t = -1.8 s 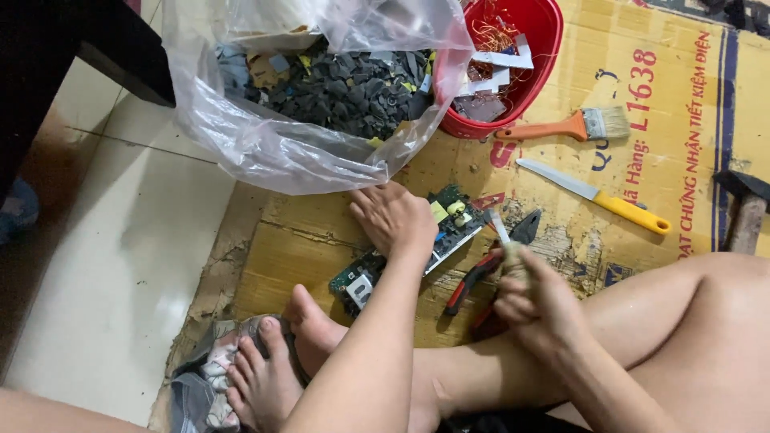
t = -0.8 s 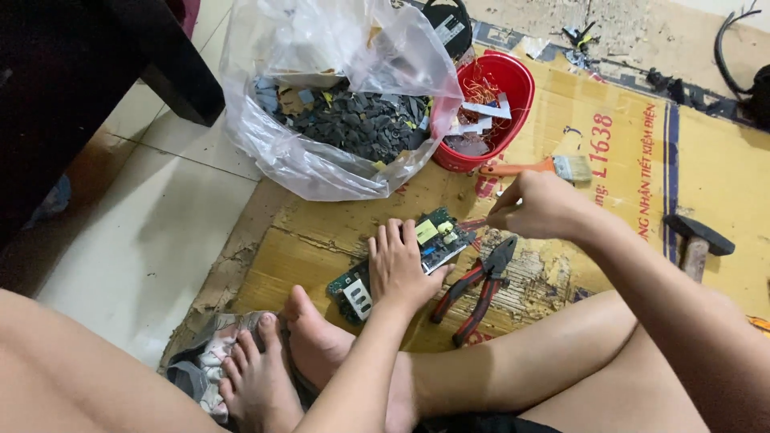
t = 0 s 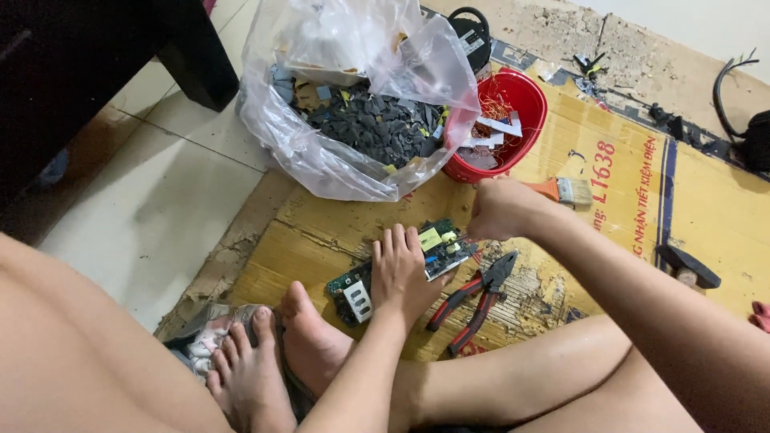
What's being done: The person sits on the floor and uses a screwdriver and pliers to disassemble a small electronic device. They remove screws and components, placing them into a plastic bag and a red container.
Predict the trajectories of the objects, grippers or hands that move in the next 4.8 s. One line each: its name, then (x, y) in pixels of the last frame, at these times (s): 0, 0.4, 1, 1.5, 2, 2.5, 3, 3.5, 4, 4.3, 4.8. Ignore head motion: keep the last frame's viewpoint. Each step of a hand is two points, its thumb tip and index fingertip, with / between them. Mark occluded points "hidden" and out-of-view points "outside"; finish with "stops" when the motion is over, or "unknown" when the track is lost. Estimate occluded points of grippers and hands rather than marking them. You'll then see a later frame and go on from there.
screwdriver with worn tan handle: (469, 231) (470, 245) (472, 266) (469, 244) (466, 220) (453, 215) (443, 214) (476, 235) (451, 232) (449, 222) (448, 225)
right hand: (467, 236)/(477, 238) (465, 269)/(478, 275) (472, 279)/(488, 294) (463, 245)/(469, 239) (472, 152)/(462, 198) (449, 136)/(444, 175) (393, 158)/(396, 181) (506, 197)/(499, 242) (454, 156)/(451, 193) (446, 150)/(443, 176) (424, 156)/(421, 176)

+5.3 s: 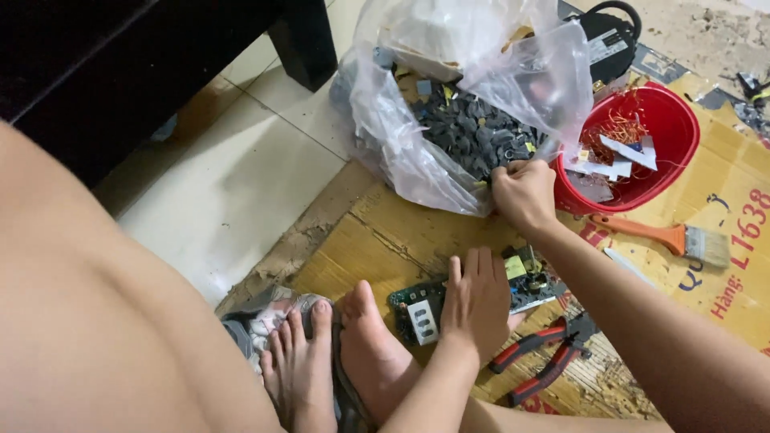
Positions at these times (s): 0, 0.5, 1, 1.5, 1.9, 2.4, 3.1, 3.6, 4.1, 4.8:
screwdriver with worn tan handle: (529, 241) (582, 271) (542, 278) (567, 295) (566, 303) (550, 291) (560, 341) (575, 303) (619, 278) (620, 331)
green circuit board: (474, 295) (474, 300) (458, 316) (476, 300) (493, 294) (482, 288) (489, 297) (484, 294) (493, 304) (495, 318)
left hand: (520, 313)/(491, 266) (517, 316)/(491, 259) (504, 259)/(481, 264) (470, 237)/(463, 231) (472, 232)/(466, 230) (464, 235)/(466, 229) (470, 246)/(464, 241) (465, 243)/(463, 229) (498, 232)/(486, 239) (541, 280)/(536, 277)
right hand: (493, 177)/(487, 192) (581, 241)/(576, 268) (546, 289)/(572, 306) (572, 301)/(587, 328) (562, 309)/(571, 341) (557, 313)/(565, 329) (550, 352)/(551, 377) (592, 305)/(607, 334) (603, 278)/(599, 300) (614, 330)/(604, 355)

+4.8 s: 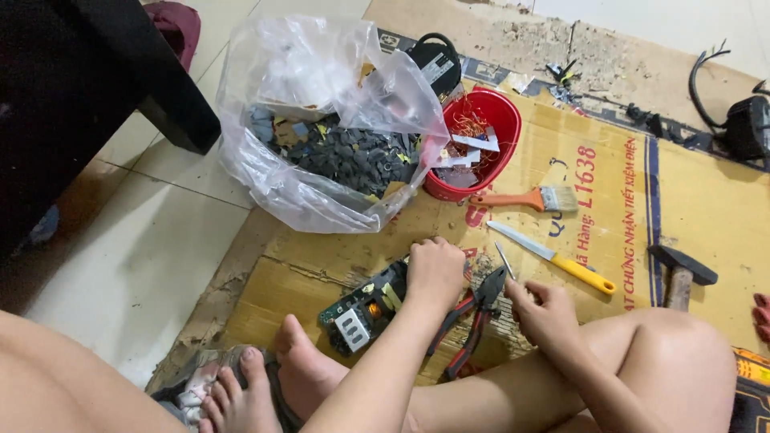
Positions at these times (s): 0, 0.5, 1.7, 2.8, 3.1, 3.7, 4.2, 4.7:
screwdriver with worn tan handle: (516, 281) (520, 284) (513, 286) (512, 288) (513, 282) (501, 258) (493, 274) (465, 258)
left hand: (448, 261)/(445, 259) (433, 234)/(435, 246) (411, 140)/(418, 157) (423, 252)/(413, 243) (418, 256)/(404, 253) (448, 293)/(407, 262) stops
right hand: (511, 282)/(512, 305) (513, 288)/(519, 316) (507, 295)/(517, 320) (507, 295)/(515, 320) (508, 287)/(513, 312) (492, 266)/(497, 282) (487, 286)/(489, 280) (471, 261)/(488, 272)

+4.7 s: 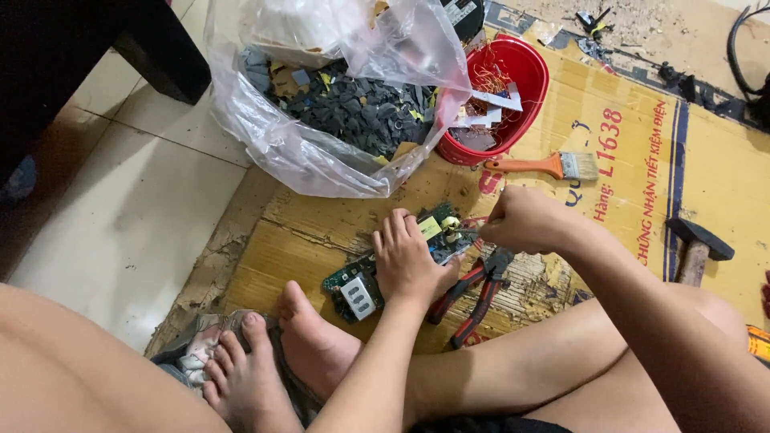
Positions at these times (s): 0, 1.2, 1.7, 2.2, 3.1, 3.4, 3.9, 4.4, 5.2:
screwdriver with worn tan handle: (484, 225) (486, 254) (500, 219) (453, 205) (476, 200) (496, 231) (476, 231) (490, 225) (477, 251)
left hand: (456, 262)/(416, 225) (460, 260)/(416, 222) (455, 259)/(415, 224) (438, 252)/(416, 224) (451, 260)/(412, 219) (453, 260)/(410, 220) (461, 260)/(415, 223) (450, 261)/(419, 222) (457, 250)/(415, 201)
right hand: (489, 228)/(509, 241) (488, 265)/(494, 266) (472, 241)/(488, 239) (450, 231)/(466, 230) (470, 227)/(483, 219) (485, 246)/(492, 234) (478, 238)/(488, 243) (492, 240)/(496, 240) (471, 257)/(481, 266)

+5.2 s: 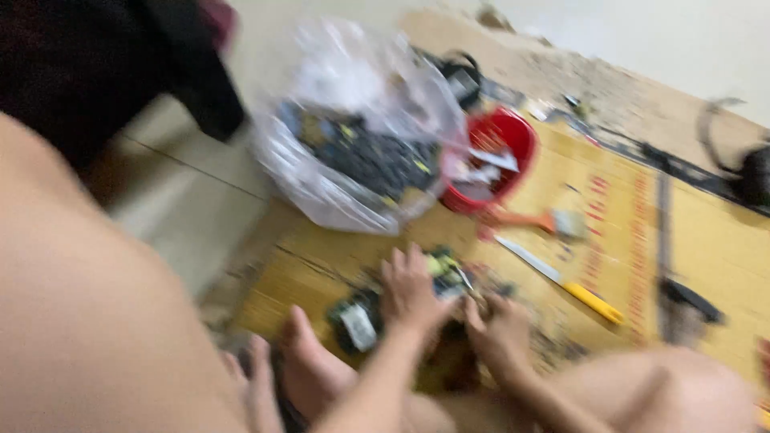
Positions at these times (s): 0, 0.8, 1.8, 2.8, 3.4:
screwdriver with worn tan handle: (474, 296) (567, 312) (572, 294) (574, 308) hidden
red and black pliers: (476, 340) (476, 340) (476, 340) (491, 328) (567, 292)
green circuit board: (397, 301) (404, 308) (422, 299) (416, 306) (414, 307)
left hand: (457, 298)/(419, 249) (465, 271)/(449, 263) (450, 260)/(441, 259) (446, 263)/(447, 267) (548, 300)/(523, 316)
right hand: (469, 303)/(479, 312) (556, 322)/(565, 318) (570, 302)/(568, 302) (499, 329)/(514, 348) (570, 288)/(571, 308)

